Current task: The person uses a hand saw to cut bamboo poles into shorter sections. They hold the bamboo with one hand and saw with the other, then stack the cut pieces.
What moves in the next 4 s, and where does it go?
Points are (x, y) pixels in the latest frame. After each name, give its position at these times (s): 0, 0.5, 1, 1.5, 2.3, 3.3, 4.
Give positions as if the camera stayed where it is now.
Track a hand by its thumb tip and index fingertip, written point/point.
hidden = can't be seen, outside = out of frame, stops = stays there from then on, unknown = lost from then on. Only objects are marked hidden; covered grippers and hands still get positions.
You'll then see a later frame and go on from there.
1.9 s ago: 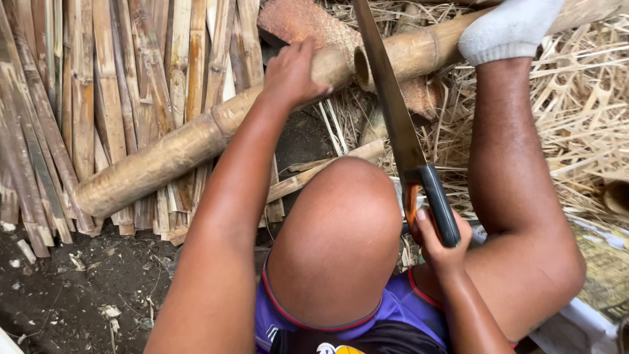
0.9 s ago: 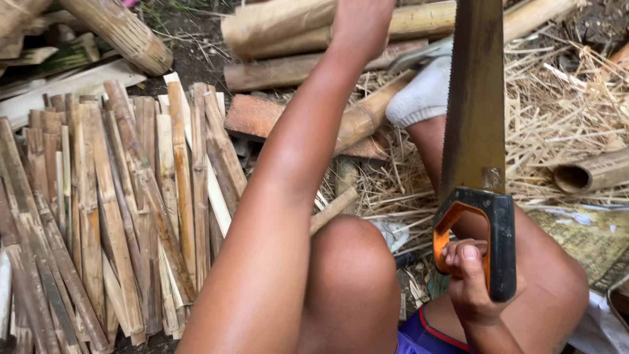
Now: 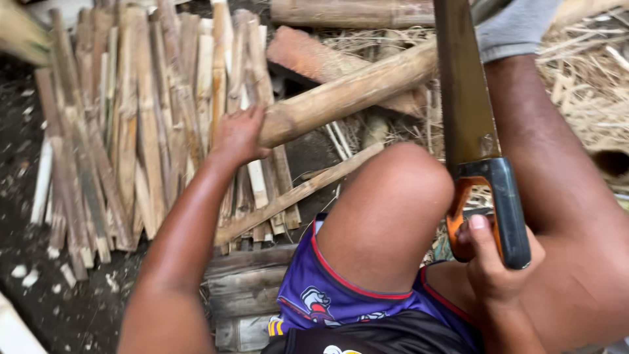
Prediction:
hand saw with black and orange handle: (470, 123) (407, 139) (391, 145) (410, 133) (402, 134) (418, 131) (427, 133)
long bamboo pole: (408, 69) (315, 101) (237, 130) (237, 130) (237, 130) (237, 130) (319, 115)
thin bamboo measuring strip: (300, 193) (300, 193) (276, 217) (256, 144) (221, 141) (246, 192) (346, 186)
left hand: (268, 156)/(265, 104) (158, 197)/(142, 147) (321, 201)/(320, 181) (331, 126)/(316, 96) (305, 122)/(295, 98) (322, 172)/(316, 147) (346, 129)/(330, 89)
right hand: (476, 218)/(475, 223) (440, 224)/(446, 229) (436, 223)/(440, 220) (431, 212)/(434, 203) (446, 218)/(438, 221) (453, 218)/(438, 217) (453, 211)/(445, 196)

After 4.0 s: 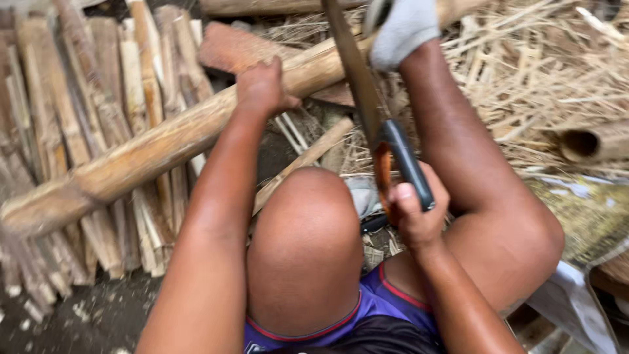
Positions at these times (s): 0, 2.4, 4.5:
hand saw with black and orange handle: (369, 103) (326, 85) (350, 100)
long bamboo pole: (255, 96) hidden (176, 151)
right hand: (400, 184)/(396, 168) (349, 115)/(344, 123) (344, 115)/(353, 112)

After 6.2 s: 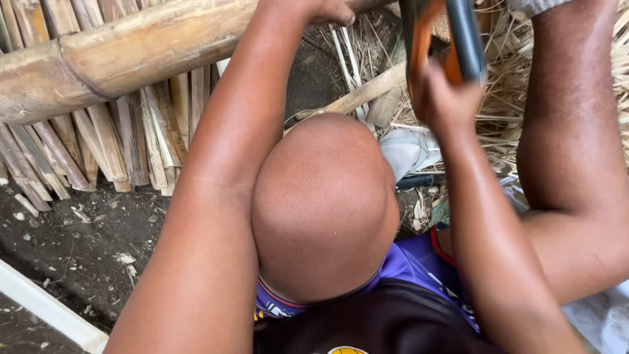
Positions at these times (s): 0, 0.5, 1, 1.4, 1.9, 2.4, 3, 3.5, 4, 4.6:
hand saw with black and orange handle: (437, 25) (432, 16) (434, 15) (435, 86) (443, 100) (418, 19) (405, 27) outside outside (419, 33)
long bamboo pole: (206, 29) (205, 32) (205, 31) (205, 38) (198, 37) (191, 35) (243, 23) outside outside outside
right hand: (430, 73)/(438, 73) (416, 49)/(426, 48) (415, 48)/(423, 48) (444, 161)/(454, 148) (444, 180)/(446, 182) (451, 76)/(437, 82) (440, 64)/(428, 79) outside outside outside

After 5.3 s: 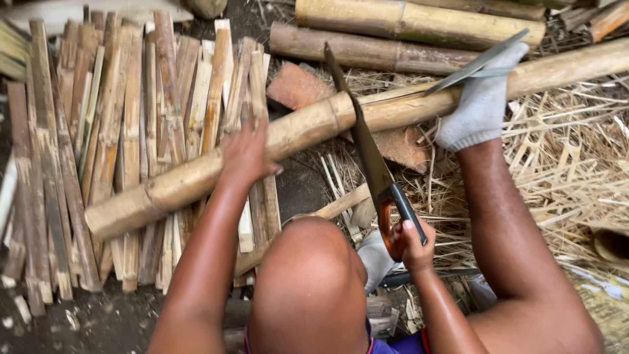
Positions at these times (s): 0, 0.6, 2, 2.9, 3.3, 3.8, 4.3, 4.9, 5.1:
hand saw with black and orange handle: (370, 157) (380, 162) (463, 174) (400, 195) (399, 183) (397, 161) (401, 160) stops
long bamboo pole: (511, 79) (511, 79) (454, 113) (274, 157) stops
short tan bamboo section with dark node ring: (221, 165) (359, 25) (441, 28) hidden hidden hidden hidden hidden hidden
thin bamboo measuring strip: (324, 213) (324, 213) (324, 213) (324, 213) (289, 244) (234, 157) stops
left hand: (280, 173)/(265, 119) (390, 46)/outside (322, 170)/(323, 120) (288, 198)/(283, 186) (341, 218)/(347, 197) (338, 151)/(338, 126) (336, 148)/(331, 124) (333, 146)/(326, 121) (332, 147)/(325, 122)
right hand: (407, 225)/(399, 231) (409, 218)/(405, 227) (506, 295)/(481, 287) (447, 278)/(434, 278) (451, 272)/(440, 272) (447, 264)/(438, 269) (452, 262)/(440, 266) (450, 268)/(439, 271) (447, 268)/(436, 270)

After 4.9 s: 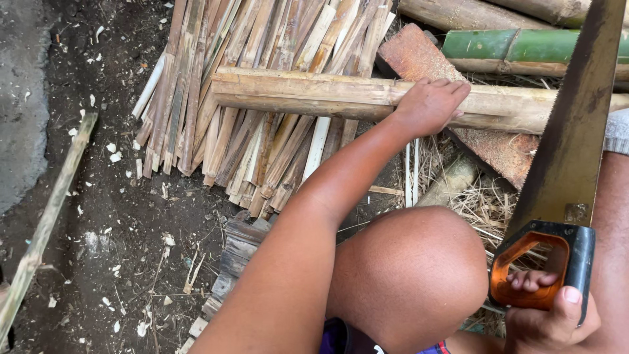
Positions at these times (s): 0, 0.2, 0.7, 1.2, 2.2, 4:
hand saw with black and orange handle: (568, 157) (565, 158) (542, 199) (570, 123) (527, 183) (485, 250)
long bamboo pole: (393, 103) (393, 103) (393, 103) (393, 103) (447, 115) (376, 111)
thin bamboo measuring strip: (354, 88) (353, 89) (362, 94) (361, 100) (416, 199) (416, 199)
left hand: (462, 116)/(467, 85) (460, 116)/(465, 87) (455, 122)/(462, 96) (437, 133)/(450, 109) (455, 134)/(457, 90) (480, 109)/(449, 97)
right hand: (569, 294)/(540, 291) (564, 293)/(536, 289) (574, 333)/(541, 324) (572, 202)/(548, 201) (540, 291)/(514, 287) (509, 347)/(493, 326)

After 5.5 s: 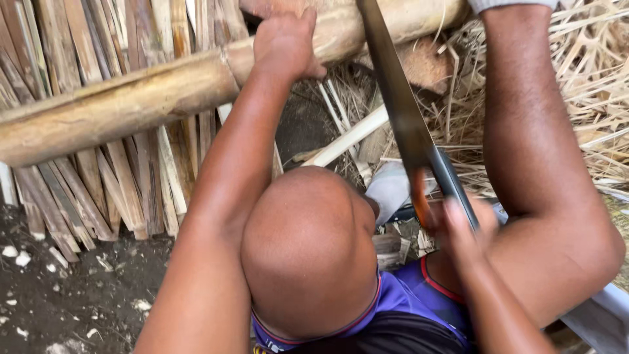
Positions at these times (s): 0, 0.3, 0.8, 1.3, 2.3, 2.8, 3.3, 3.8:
hand saw with black and orange handle: (405, 118) (413, 120) (404, 86) (397, 72) (395, 52) (386, 57) (411, 110) (424, 121)
long bamboo pole: (246, 67) (250, 62) (249, 63) (239, 64) (252, 80) (239, 61) (236, 55) (265, 70)
left hand: (324, 72)/(310, 9) (329, 68)/(313, 12) (331, 70)/(313, 11) (330, 74)/(313, 29) (334, 77)/(320, 40) (331, 65)/(314, 50) (334, 81)/(326, 28) (337, 82)/(321, 24)
right hand: (449, 193)/(440, 199) (455, 205)/(447, 212) (443, 158)/(440, 173) (431, 123)/(426, 144) (411, 69)/(408, 87) (410, 83)/(401, 100) (457, 201)/(443, 199) (461, 223)/(465, 214)

